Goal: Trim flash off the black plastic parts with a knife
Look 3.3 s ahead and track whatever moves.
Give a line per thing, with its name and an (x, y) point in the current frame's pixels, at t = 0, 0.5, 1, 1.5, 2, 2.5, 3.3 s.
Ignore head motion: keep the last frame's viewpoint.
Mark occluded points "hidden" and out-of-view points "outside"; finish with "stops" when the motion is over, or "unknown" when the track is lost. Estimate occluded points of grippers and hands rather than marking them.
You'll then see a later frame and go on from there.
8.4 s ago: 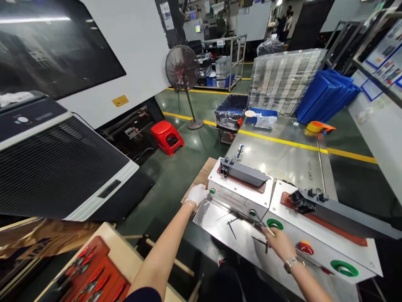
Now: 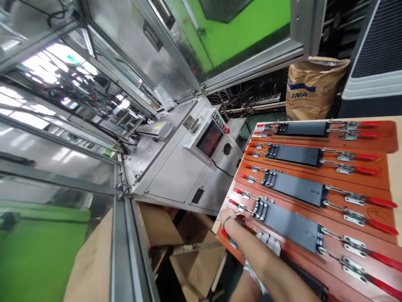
slim trimming knife: hidden hidden hidden (288, 170) (296, 171) (282, 187) (281, 195)

